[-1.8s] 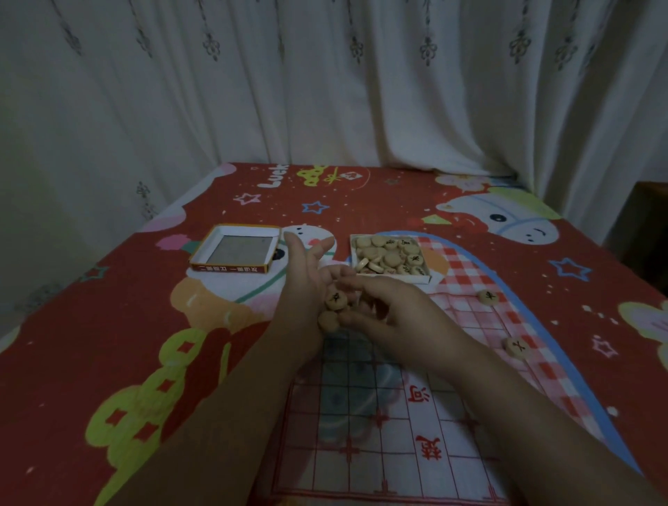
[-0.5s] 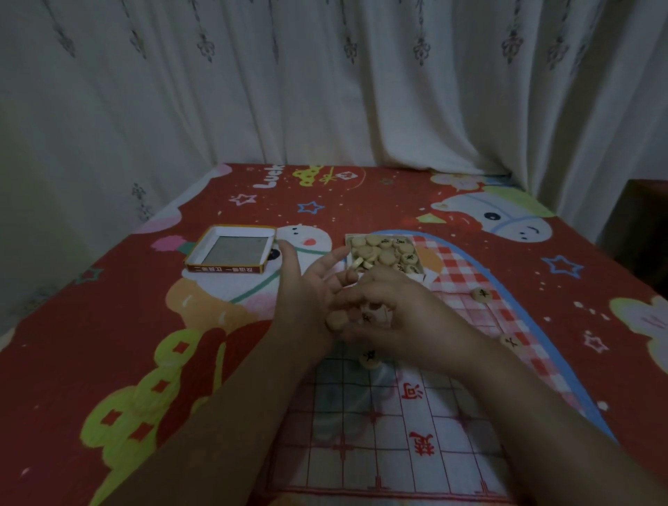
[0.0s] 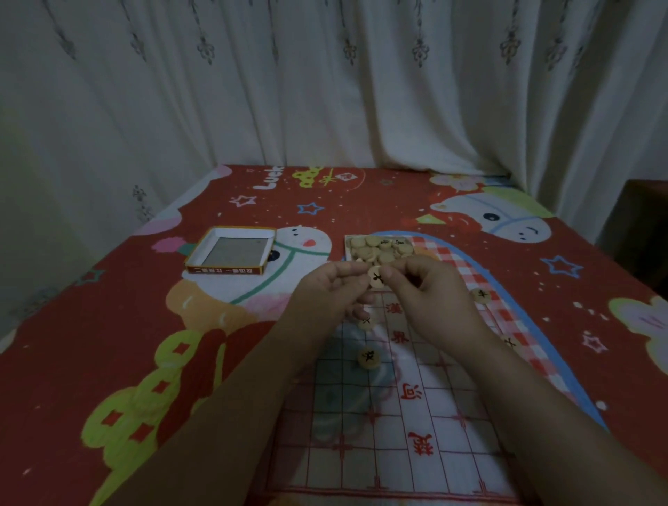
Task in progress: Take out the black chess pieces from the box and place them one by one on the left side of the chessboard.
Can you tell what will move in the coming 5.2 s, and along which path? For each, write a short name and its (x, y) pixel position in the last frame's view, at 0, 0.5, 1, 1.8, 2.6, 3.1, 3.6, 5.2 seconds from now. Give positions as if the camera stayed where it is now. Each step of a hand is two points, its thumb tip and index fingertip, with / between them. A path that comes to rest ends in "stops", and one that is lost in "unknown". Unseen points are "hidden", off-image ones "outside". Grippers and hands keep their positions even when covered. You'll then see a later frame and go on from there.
round wooden chess piece, black advisor: (376, 276) (367, 279) (340, 323) (297, 337) stops
left hand: (364, 278)/(369, 272) (352, 271)/(358, 279) (292, 260)/(300, 259) (283, 255)/(291, 254) stops
right hand: (383, 266)/(378, 283) (363, 290)/(364, 270) (334, 328)/(347, 333) (317, 293)/(316, 287) (344, 253)/(355, 253) (342, 243)/(358, 247) (345, 238)/(360, 240) (332, 235)/(312, 209)

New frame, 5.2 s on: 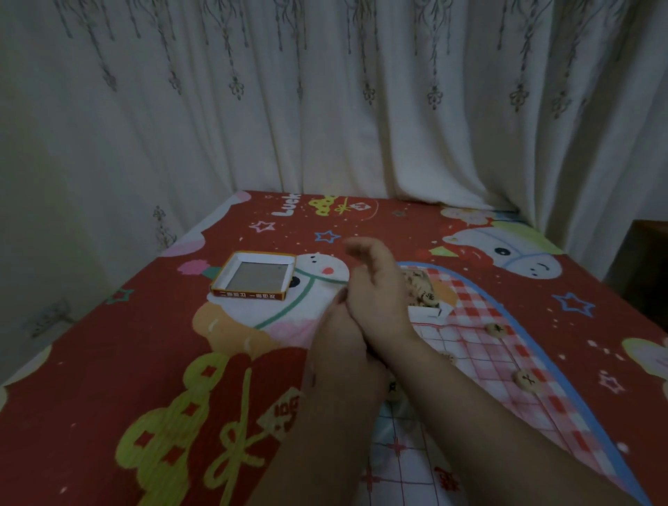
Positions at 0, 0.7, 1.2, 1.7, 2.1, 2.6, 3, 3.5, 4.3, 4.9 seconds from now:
handful of round wooden chess pieces: hidden hidden (476, 364) (481, 381) (490, 386) (433, 343) (438, 341) (443, 347) (454, 348) (440, 348)
round wooden chess piece, red general: hidden hidden (555, 406) (540, 402) stops
round wooden chess piece, red cannon: hidden hidden hidden (486, 356) (507, 354) (516, 351) hidden hidden hidden (469, 344)
round wooden chess piece, red horse: hidden hidden hidden hidden hidden hidden hidden (452, 342) (472, 338) (553, 349)
right hand: (359, 267)/(342, 243) (410, 279)/(420, 311) (559, 402)/(561, 407) (557, 376)/(556, 388) (510, 357)/(516, 350) (523, 348)/(522, 353) (474, 333)/(474, 341) (462, 357)/(450, 333) (471, 344)/(466, 328) (549, 349)/(549, 354)

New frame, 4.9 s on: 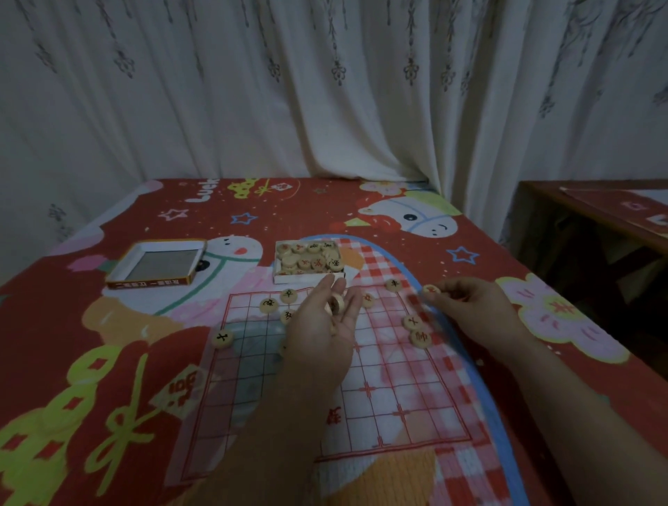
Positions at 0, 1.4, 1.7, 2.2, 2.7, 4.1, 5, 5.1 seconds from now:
handful of round wooden chess pieces: (334, 306) (348, 322) (354, 322) (329, 307) (228, 295) (262, 296) hidden hidden
round wooden chess piece, red horse: (430, 292) (441, 381) (441, 381) (441, 381) hidden hidden hidden hidden
round wooden chess piece, black soldier: hidden (365, 308) (375, 308) (364, 287) (291, 370) (288, 397) stops
round wooden chess piece, red soldier: hidden hidden hidden hidden hidden (318, 292) (354, 341) (353, 345)
left hand: (338, 282)/(340, 280) (352, 296)/(368, 286) (362, 297)/(378, 288) (334, 280)/(347, 271) (220, 274)/(240, 271) (254, 267)/(273, 267) (289, 276)/(284, 253) (295, 279)/(288, 263)
right hand: (426, 292)/(427, 297) (449, 369)/(431, 347) (396, 305)/(391, 293) (369, 282)/(371, 279) (290, 356)/(293, 369) (312, 301)/(313, 286) (348, 344)/(351, 337) (345, 349)/(350, 342)

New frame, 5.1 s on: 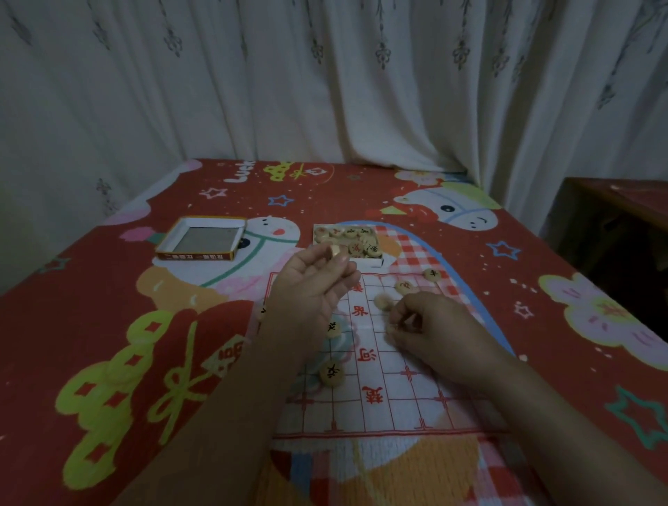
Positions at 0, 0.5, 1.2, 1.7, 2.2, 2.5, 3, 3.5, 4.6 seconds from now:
round wooden chess piece, black cannon: (334, 252) (371, 276) (368, 264) (369, 277) (319, 302) (309, 357) (306, 398) stops
left hand: (343, 260)/(335, 244) (381, 292)/(375, 257) (365, 278)/(365, 238) (273, 248)/(281, 236) (228, 260)/(239, 253) (232, 263)/(242, 252) stops
right hand: (387, 333)/(392, 326) (389, 272)/(382, 272) (373, 263)/(368, 254) (370, 276)/(368, 275) (318, 297)/(321, 297) (300, 349)/(302, 347) (297, 380)/(291, 380) (333, 238)/(353, 219) (313, 237)/(324, 238)

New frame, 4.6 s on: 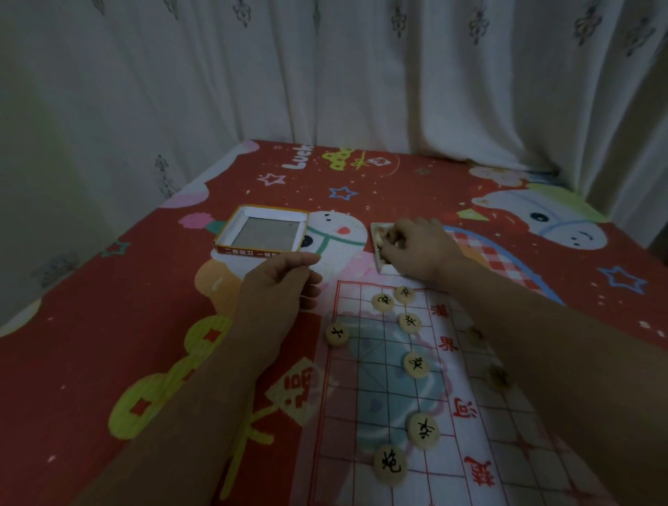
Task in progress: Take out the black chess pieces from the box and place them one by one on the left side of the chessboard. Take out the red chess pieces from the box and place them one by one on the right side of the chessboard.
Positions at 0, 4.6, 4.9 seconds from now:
handful of round wooden chess pieces: (395, 240) (548, 315) (548, 307)
left hand: (301, 270)/(316, 260) (531, 285)/(549, 285) (532, 268)/(555, 276)
right hand: (385, 242)/(396, 242) outside outside

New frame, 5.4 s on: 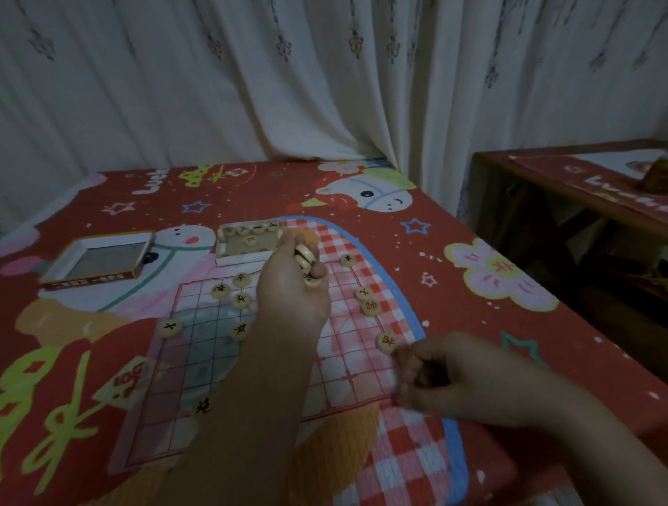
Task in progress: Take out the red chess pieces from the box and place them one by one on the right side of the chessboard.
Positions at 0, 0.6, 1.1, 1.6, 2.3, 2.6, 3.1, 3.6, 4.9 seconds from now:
handful of round wooden chess pieces: (307, 263) (295, 270) (182, 274) (125, 292) (117, 302) (118, 301) (118, 300) (117, 301) (136, 304)
round wooden chess piece, black horse: (415, 374) (422, 346) (350, 294) (254, 312) (204, 302) (175, 289) (171, 294) stops
round wooden chess piece, black chariot: (347, 260) (347, 260) (347, 260) (347, 260) (347, 260) (347, 260) (347, 255) (347, 250) (156, 282)
round wooden chess piece, black advisor: hidden hidden hidden hidden (100, 286) (101, 286) (101, 285) (102, 286) (124, 261)
left hand: (295, 234)/(306, 231) (285, 239)/(298, 241) (167, 239)/(181, 239) (97, 260)/(124, 263) (93, 272)/(119, 272) (100, 272)/(119, 271) (103, 272)/(120, 271) (106, 271)/(120, 271) (105, 250)/(147, 254)
right hand: (399, 398)/(411, 397) (426, 341)/(420, 357) (354, 288)/(355, 309) (256, 302)/(270, 316) (212, 294)/(237, 309) (189, 280)/(201, 288) (273, 241)/(276, 252) (339, 249)/(345, 248) (123, 259)/(134, 251)

